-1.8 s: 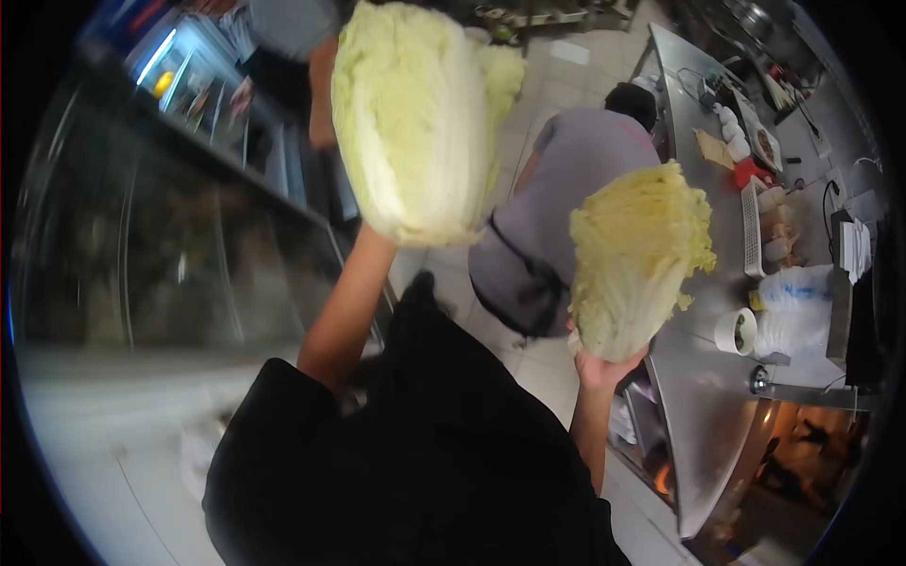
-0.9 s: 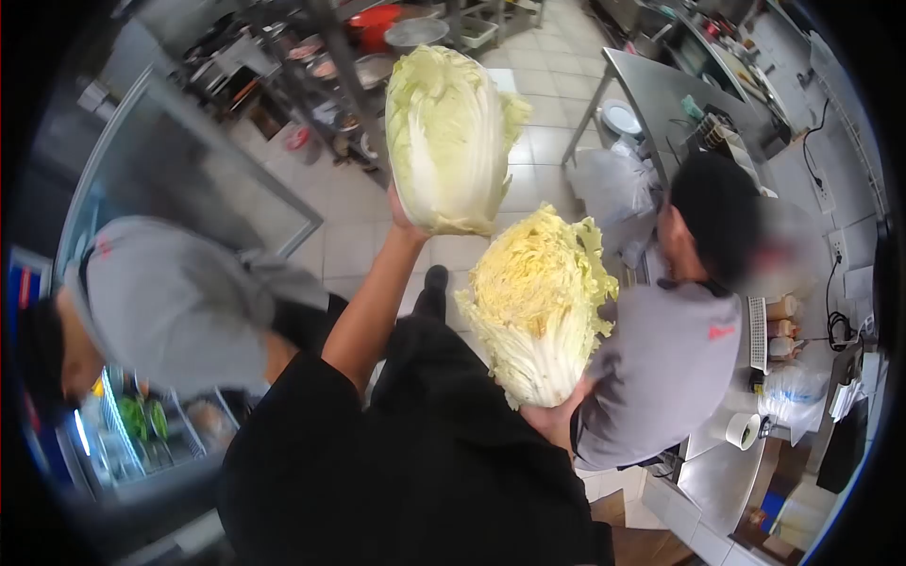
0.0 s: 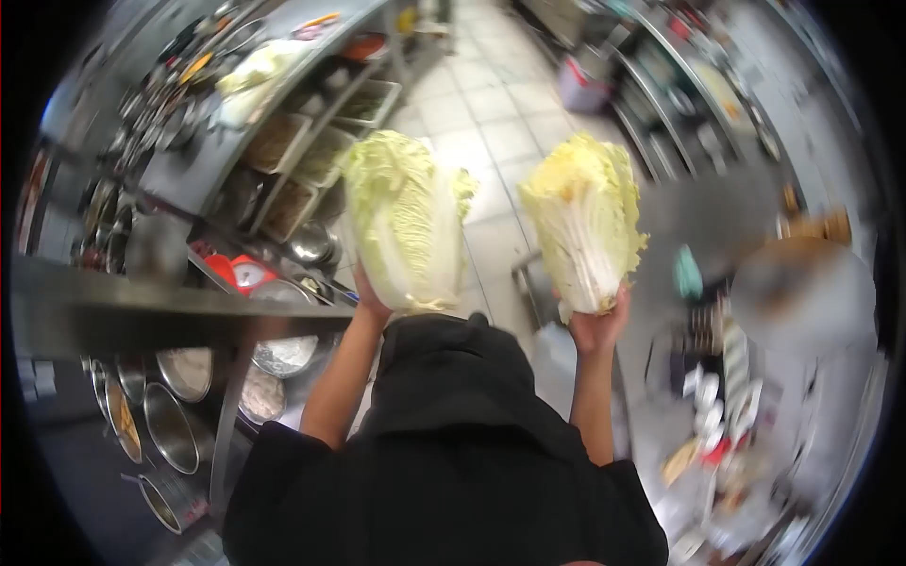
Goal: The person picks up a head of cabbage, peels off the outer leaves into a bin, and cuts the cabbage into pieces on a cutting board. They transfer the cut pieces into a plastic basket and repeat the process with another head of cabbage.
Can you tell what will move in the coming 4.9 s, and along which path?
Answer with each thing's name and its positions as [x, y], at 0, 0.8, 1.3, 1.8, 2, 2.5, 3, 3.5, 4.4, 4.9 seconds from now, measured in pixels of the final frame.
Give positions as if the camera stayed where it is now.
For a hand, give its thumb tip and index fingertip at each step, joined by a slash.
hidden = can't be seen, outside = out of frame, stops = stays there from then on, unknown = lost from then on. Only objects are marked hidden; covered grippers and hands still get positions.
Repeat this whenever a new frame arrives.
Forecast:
large green napa cabbage: [406, 222] outside outside [329, 4] stops
smaller yellow napa cabbage: [585, 224] outside outside outside stops
white plastic basket: [326, 156] [326, 156] [326, 156] [326, 156] [326, 156] [355, 142] [342, 155] [308, 137] [293, 126] [294, 128]
pile of chopped cabbage: [260, 74] [260, 74] [260, 74] [260, 74] [260, 74] [260, 74] [260, 74] [254, 75] [255, 98] [296, 124]
left hand: [361, 243]/[388, 228] [321, 3]/[334, 0] outside/[332, 5] [389, 77]/[390, 80] [397, 114]/[397, 118] [388, 145]/[392, 160] [394, 152]/[387, 169] [357, 129]/[347, 144] [323, 116]/[319, 131] [321, 120]/[319, 141]
right hand: [612, 282]/[592, 256] outside outside [417, 69]/[400, 76] [363, 127]/[367, 130] [387, 113]/[385, 115] [282, 53]/[271, 55] [262, 54]/[251, 58] [240, 83]/[231, 85] [237, 88]/[227, 92]

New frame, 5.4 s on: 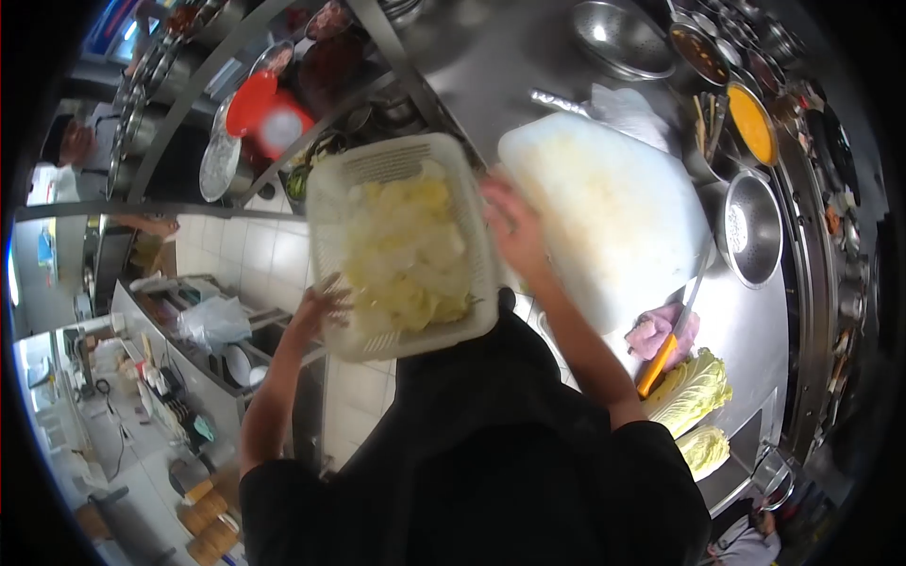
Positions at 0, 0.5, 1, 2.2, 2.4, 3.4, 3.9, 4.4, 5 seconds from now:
smaller yellow napa cabbage: [704, 451] [704, 451] [704, 451] [686, 459] [685, 467] [739, 533] [733, 536] [757, 538] [753, 530]
white plastic basket: [402, 246] [451, 122] [480, 80] [493, 79] stops
pile of chopped cabbage: [411, 248] [448, 120] [476, 79] [609, 251] [609, 251] hidden hidden hidden hidden
steel cleaver: [578, 109] [616, 134] [646, 185] [642, 200] stops
greenish outer cabbage leaf: hidden hidden hidden hidden hidden [750, 476] [751, 496] [754, 470] [755, 440]
left hand: [337, 296]/[339, 275] [327, 159]/[343, 138] [391, 22]/[413, 6] [689, 466]/[683, 453] [693, 473]/[688, 469] [727, 549]/[738, 535] [719, 557]/[733, 542] outside/[743, 560] [748, 549]/[754, 534]
right hand: [487, 216]/[485, 188] [575, 163]/[574, 151] [609, 284]/[615, 254] [678, 479]/[679, 479] [680, 497]/[687, 498] [728, 564]/[732, 561] [736, 563]/[737, 564] [754, 564]/[764, 545] [747, 548]/[761, 536]

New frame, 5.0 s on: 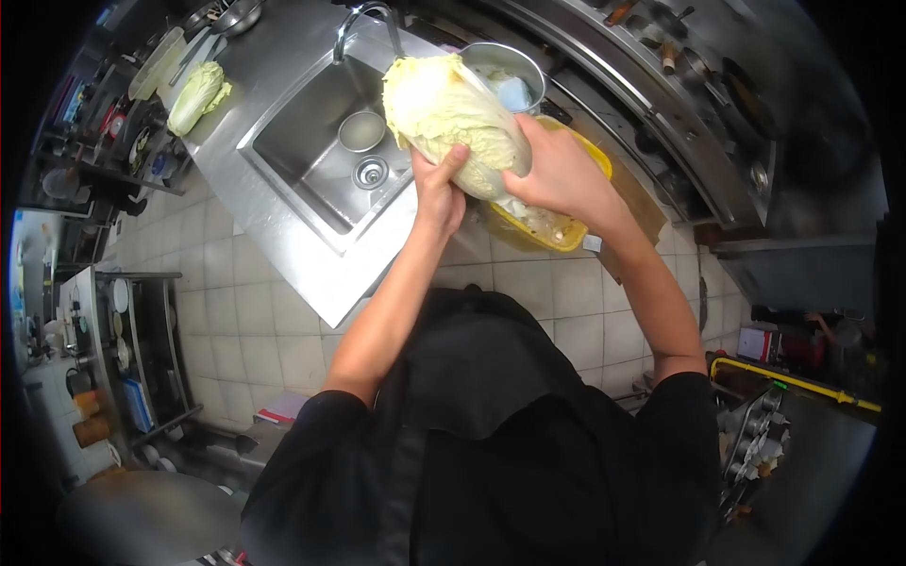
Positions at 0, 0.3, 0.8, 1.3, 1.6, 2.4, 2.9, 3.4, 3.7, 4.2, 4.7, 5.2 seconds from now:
smaller yellow napa cabbage: [453, 123] [456, 125] [469, 174] [478, 146] [475, 124] [444, 179] [299, 208] [133, 318] [150, 344] [115, 210] [119, 147] [156, 73]
pale outer cabbage leaf: hidden hidden hidden [587, 124] [607, 101] [536, 150] hidden hidden hidden hidden hidden hidden
left hand: [457, 142]/[441, 112] [455, 149]/[431, 116] [449, 190]/[436, 158] [452, 154]/[452, 135] [417, 142]/[444, 116] [399, 186]/[432, 161] [293, 207]/[313, 172] [132, 341]/[134, 304] [140, 353]/[150, 331] [113, 218]/[122, 199] [109, 156]/[116, 139] [162, 62]/[172, 61]
right hand: [503, 171]/[523, 123] [499, 169]/[507, 122] [502, 179]/[504, 164] [564, 146]/[560, 140] [597, 129]/[588, 116] [507, 161]/[471, 168] [525, 135]/[504, 122] [413, 80]/[426, 87] [431, 65]/[424, 61] [437, 95]/[446, 99] [390, 133]/[407, 130] [175, 78]/[181, 68]

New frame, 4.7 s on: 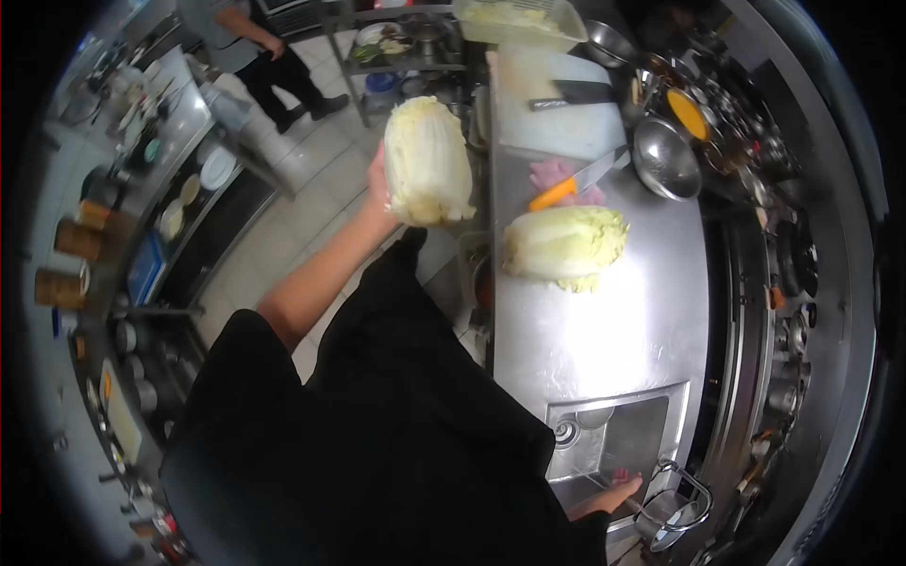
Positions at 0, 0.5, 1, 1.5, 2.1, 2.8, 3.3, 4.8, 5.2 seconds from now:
smaller yellow napa cabbage: [428, 161] [532, 62] [544, 60] [537, 70] [535, 71] [554, 66] [563, 91] [554, 76] [555, 76]
steel cleaver: [578, 93] [578, 93] [583, 88] [579, 334] [561, 186] stops
long knife with orange handle: [580, 180] [580, 180] [580, 180] [580, 180] [579, 179] [553, 201] [568, 192] [563, 115] [518, 129]
left hand: [391, 132]/[431, 122] [552, 55]/[553, 64] [513, 59]/[547, 45] [512, 50]/[550, 55] [529, 48]/[553, 64] [562, 73]/[578, 66] [556, 87]/[587, 106] [564, 78]/[575, 66] [560, 78]/[574, 65]
right hand: [613, 471]/[620, 477] [599, 207]/[615, 204] [568, 128]/[574, 134] [520, 350]/[526, 353] [559, 180]/[581, 172] [525, 179]/[527, 191] [543, 165]/[551, 173] [555, 86]/[555, 94] [516, 105]/[528, 110]

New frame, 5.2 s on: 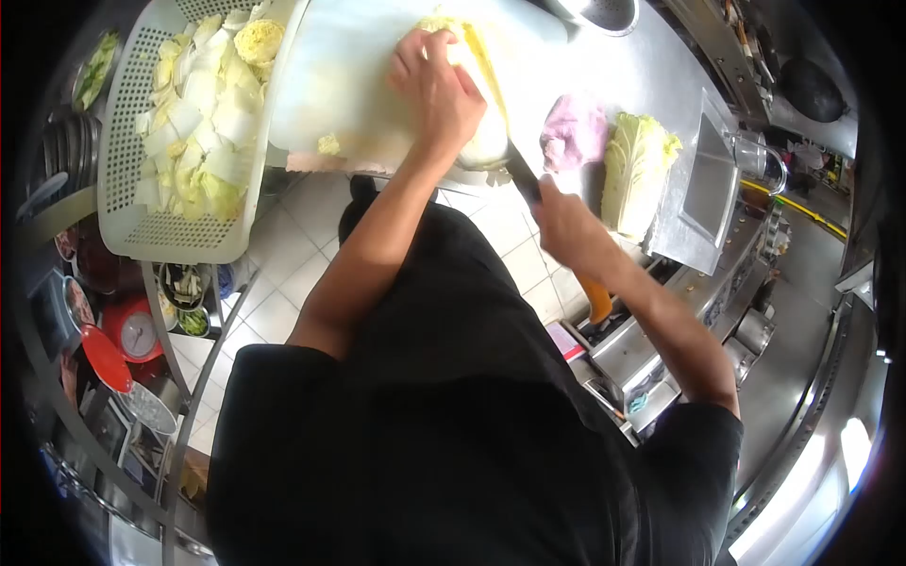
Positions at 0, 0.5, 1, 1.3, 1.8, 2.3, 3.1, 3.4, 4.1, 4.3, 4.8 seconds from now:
smaller yellow napa cabbage: [467, 92] [457, 100] [410, 107] [402, 93] [377, 69] [373, 84] [386, 79] [388, 77] [422, 66] [414, 77] [432, 63]
long knife with orange handle: [529, 187] [484, 162] [521, 192] [464, 113] [488, 120] [485, 107] [423, 73] [403, 89] [450, 82] [453, 99] [432, 139]
napa cabbage half: hidden hidden [499, 108] [499, 108] [505, 87] [533, 70] stops
left hand: [456, 74]/[454, 40] [446, 75]/[447, 43] [424, 116]/[372, 89] [429, 125]/[386, 84] [376, 96]/[389, 21] [389, 118]/[381, 46] [366, 124]/[340, 63] [366, 125]/[338, 67] [400, 119]/[372, 57] [361, 131]/[352, 86] [384, 121]/[381, 92]
right hand: [528, 198]/[534, 178] [490, 205]/[494, 177] [548, 245]/[552, 225] [486, 160]/[486, 143] [502, 156]/[500, 139] [516, 156]/[516, 132] [454, 110]/[454, 92] [437, 134]/[440, 112] [462, 121]/[465, 96] [483, 148]/[489, 121] [478, 192]/[477, 169]

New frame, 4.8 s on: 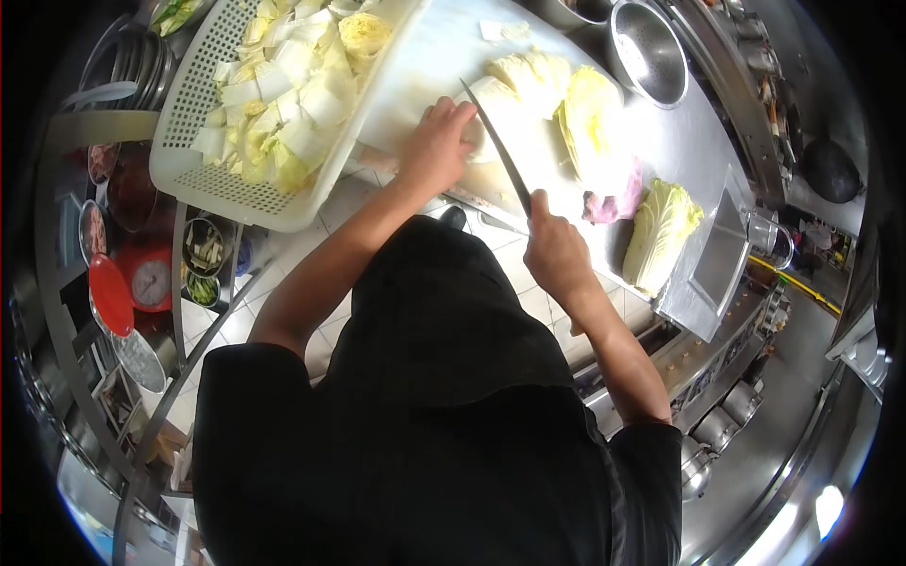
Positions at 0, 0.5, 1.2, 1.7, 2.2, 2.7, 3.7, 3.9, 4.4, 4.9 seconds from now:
smaller yellow napa cabbage: [512, 102] [511, 105] [513, 96] [513, 96] [516, 104] [498, 94] [499, 87] [459, 40] [288, 67] [283, 76]
long knife with orange handle: [510, 170] [516, 179] [549, 136] [681, 266] [664, 247] [653, 206] [606, 253] [606, 253] [606, 253] hidden
left hand: [466, 143]/[473, 116] [466, 144]/[474, 111] [433, 157]/[447, 131] [664, 168]/[662, 141] [597, 125]/[625, 88] [493, 166]/[495, 86] [485, 127]/[465, 59] [445, 86]/outside [320, 141]/[316, 83] [455, 159]/[461, 149]
right hand: [538, 225]/[542, 205] [545, 241]/[550, 225] [560, 197]/[560, 168] [654, 292]/[652, 288] [635, 267]/[639, 251] [620, 217]/[639, 201] [492, 61]/[509, 42] outside [469, 19]/outside [469, 85]/[466, 68]

